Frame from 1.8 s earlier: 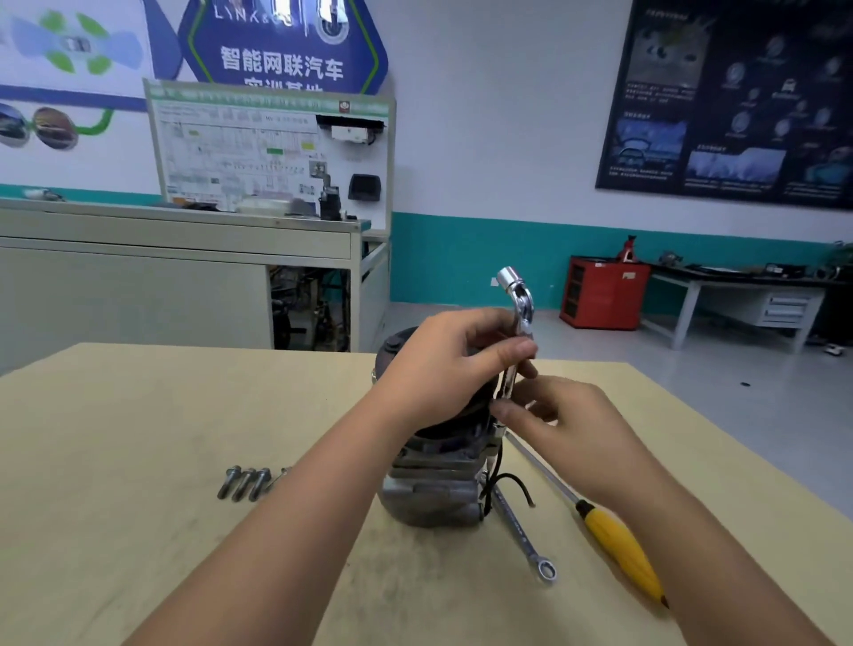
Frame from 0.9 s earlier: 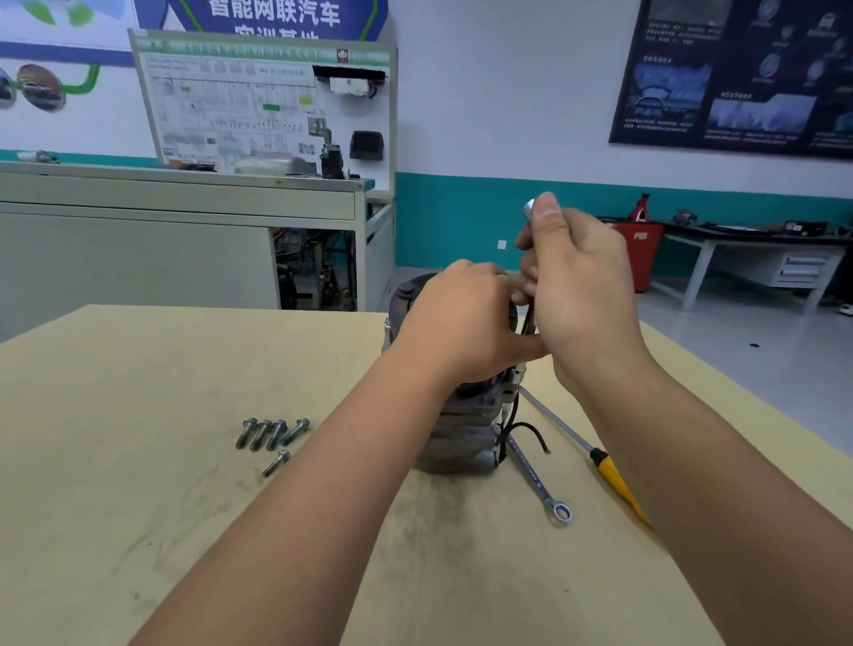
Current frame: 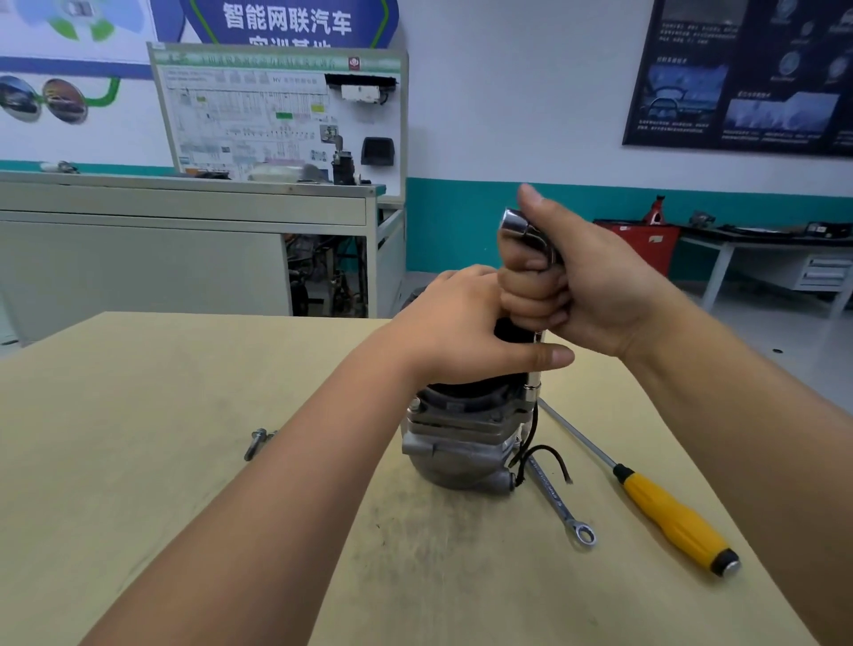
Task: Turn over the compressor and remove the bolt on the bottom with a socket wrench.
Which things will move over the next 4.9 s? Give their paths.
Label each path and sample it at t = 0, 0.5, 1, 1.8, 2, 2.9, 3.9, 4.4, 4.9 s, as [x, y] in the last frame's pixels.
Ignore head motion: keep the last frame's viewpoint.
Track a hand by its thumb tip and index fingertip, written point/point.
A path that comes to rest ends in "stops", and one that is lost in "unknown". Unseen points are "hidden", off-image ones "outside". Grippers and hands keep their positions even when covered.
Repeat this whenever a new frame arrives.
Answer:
L-shaped chrome socket wrench: [541, 293] [540, 309] [542, 312] [545, 311] [540, 308] [543, 304] [535, 302] stops
left hand: [570, 351]/[548, 325] [541, 345]/[539, 335] [559, 347]/[545, 333] [542, 351]/[562, 331] [542, 353]/[559, 333] [549, 349]/[569, 337] [557, 345]/[524, 335] [552, 343]/[560, 330] [546, 333]/[560, 326]
right hand: [517, 188]/[539, 264] [529, 277]/[508, 264] [520, 388]/[530, 364] [526, 378]/[521, 369] [528, 376]/[521, 363] [516, 388]/[522, 372] [516, 391]/[540, 369] [518, 381]/[526, 366] [524, 380]/[529, 380]

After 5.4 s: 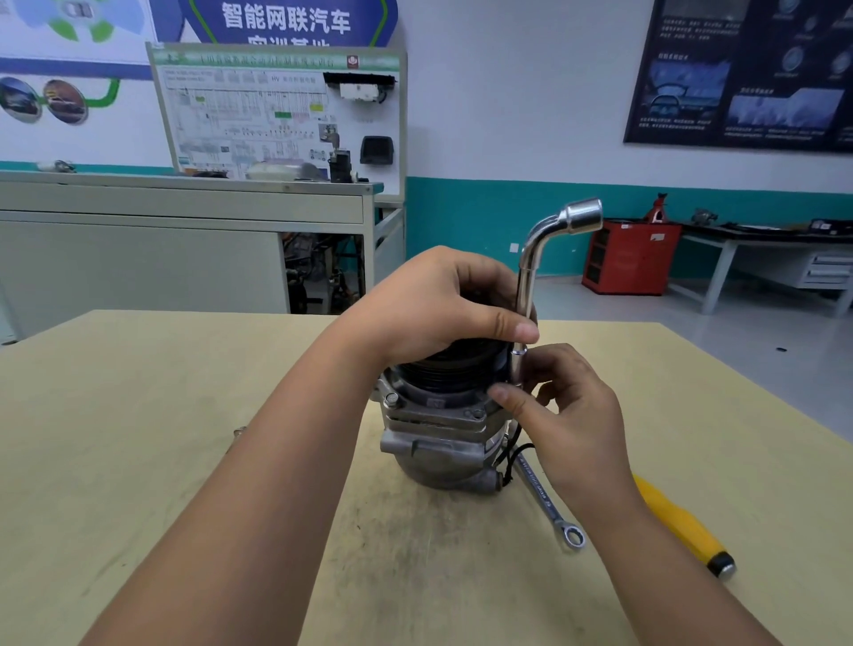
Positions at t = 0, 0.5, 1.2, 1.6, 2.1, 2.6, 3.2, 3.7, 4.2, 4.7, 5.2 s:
left hand: [538, 335]/[539, 319] [527, 326]/[555, 304] [529, 322]/[532, 303] [545, 324]/[535, 311] [531, 317]/[556, 302] [536, 327]/[539, 312] [554, 326]/[534, 314] [525, 317]/[541, 305] [543, 329]/[533, 312] [521, 321]/[551, 307] [542, 331]/[537, 316]
right hand: [486, 389]/[509, 372] [494, 381]/[511, 366] [520, 367]/[513, 359] [497, 381]/[505, 367] [507, 374]/[518, 360] [517, 363]/[511, 363] [499, 386]/[512, 363] [504, 372]/[507, 362] [492, 384]/[518, 366] [507, 375]/[508, 368] [503, 374]/[506, 359]

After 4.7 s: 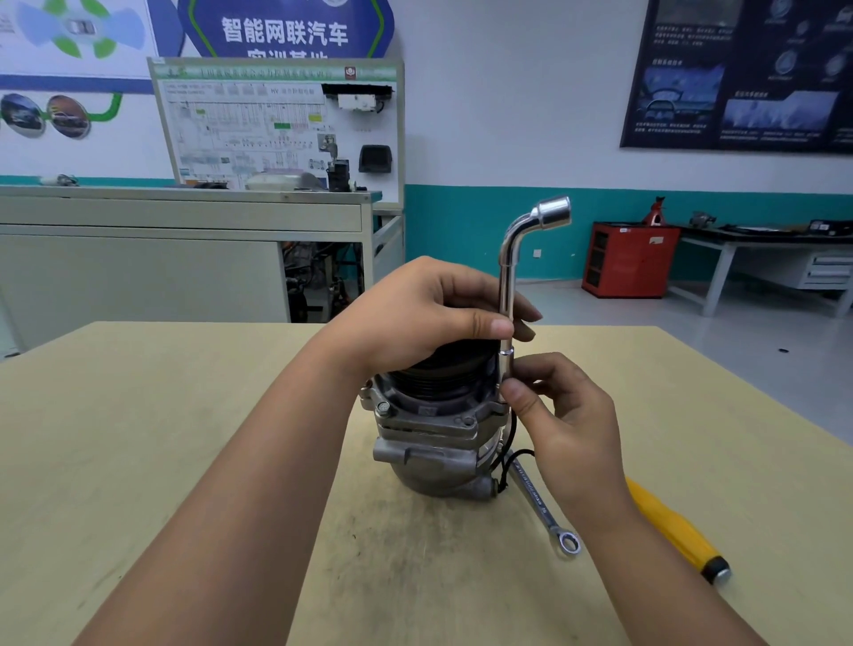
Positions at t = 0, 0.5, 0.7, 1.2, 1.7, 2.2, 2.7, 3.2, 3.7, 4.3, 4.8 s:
left hand: [509, 329]/[538, 315] [529, 339]/[524, 324] [536, 342]/[518, 328] [516, 327]/[539, 310] [531, 333]/[527, 319] [525, 322]/[540, 307] [519, 327]/[510, 316] [529, 324]/[534, 314] [511, 316]/[530, 305] [528, 324]/[516, 313] [519, 324]/[545, 314]
right hand: [498, 382]/[499, 376] [494, 382]/[496, 366] [481, 385]/[497, 365] [501, 374]/[506, 365] [502, 374]/[502, 376] [498, 376]/[510, 363] stops

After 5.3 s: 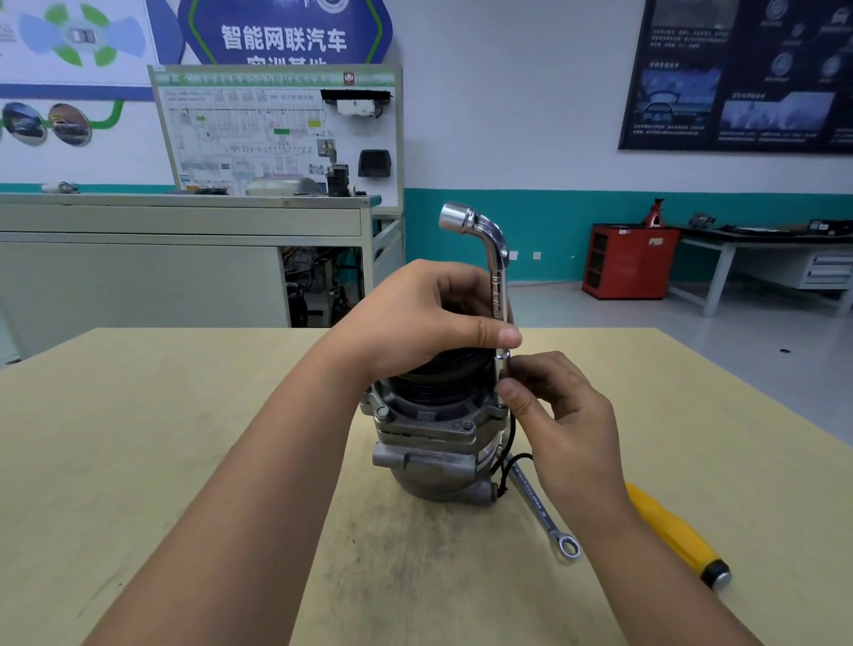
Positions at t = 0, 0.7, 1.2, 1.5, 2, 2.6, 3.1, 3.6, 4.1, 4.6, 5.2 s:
left hand: [524, 338]/[514, 325] [511, 326]/[532, 308] [525, 336]/[513, 321] [525, 336]/[527, 321] [512, 321]/[533, 305] [527, 337]/[516, 322] [511, 333]/[523, 325] [531, 335]/[515, 327] [513, 333]/[521, 324] [534, 338]/[506, 325] [514, 329]/[533, 315]

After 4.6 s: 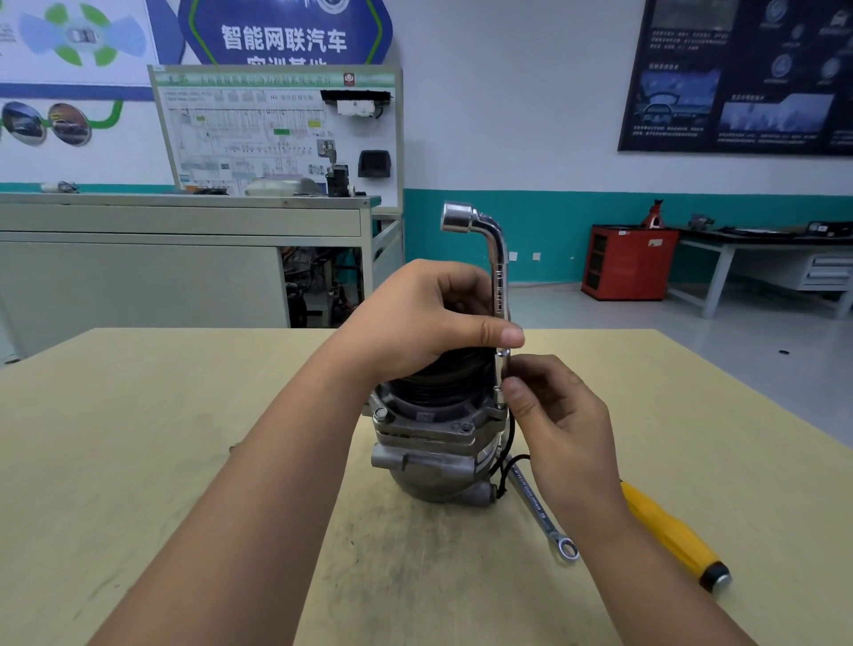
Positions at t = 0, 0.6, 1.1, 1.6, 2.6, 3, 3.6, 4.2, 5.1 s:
left hand: [533, 339]/[505, 326] [513, 330]/[532, 316] [515, 337]/[510, 322] [520, 329]/[536, 312] [517, 327]/[525, 314] [514, 329]/[508, 321] [509, 333]/[531, 314] [528, 340]/[509, 328] [517, 333]/[505, 323]
right hand: [496, 382]/[495, 365] [499, 387]/[499, 369] [492, 380]/[489, 370] [487, 392]/[497, 365] [492, 390]/[499, 374] [497, 380]/[489, 372] [493, 385]/[497, 367] [481, 393]/[494, 368] [527, 381]/[506, 377]

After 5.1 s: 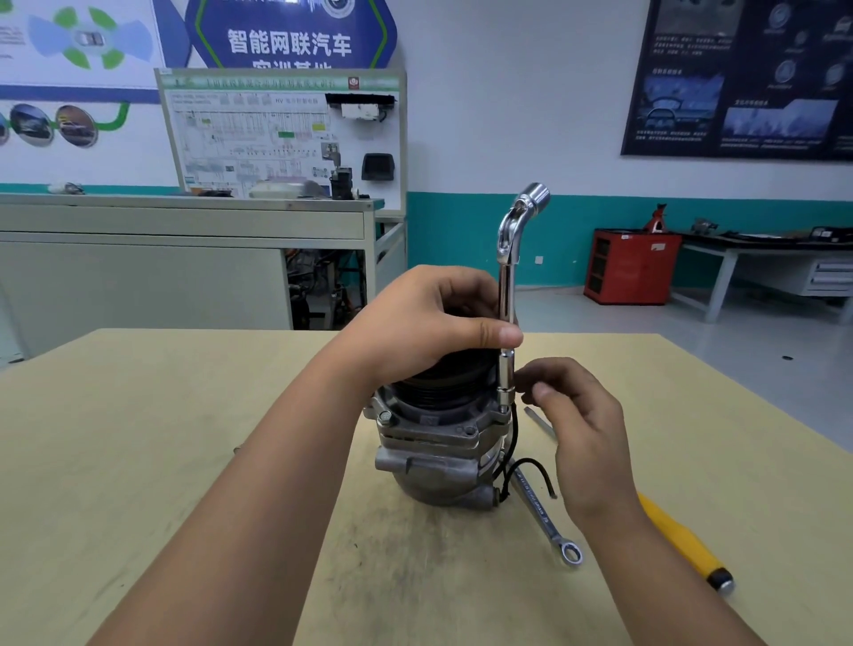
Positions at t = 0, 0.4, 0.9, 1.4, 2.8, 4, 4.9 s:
L-shaped chrome socket wrench: [507, 293] [503, 288] [461, 246] [357, 201] [190, 375] [426, 386] [631, 344]
metal compressor with black pulley: [441, 413] [440, 414] [442, 396] [442, 396] [442, 396] [442, 396] [451, 397]
silver hex bolt: hidden [506, 411] [512, 386] [404, 458] hidden [243, 489] [243, 489]
left hand: [522, 337]/[510, 327] [517, 323]/[519, 310] [475, 267]/[481, 263] [377, 218]/[388, 214] [209, 374]/[214, 370] [437, 427]/[441, 387] [499, 382]/[411, 319]
right hand: [532, 385]/[511, 380] [499, 419]/[501, 405] [493, 401]/[497, 389] [389, 477]/[378, 479] [255, 472]/[247, 464] [406, 441]/[403, 435] [610, 296]/[587, 317]

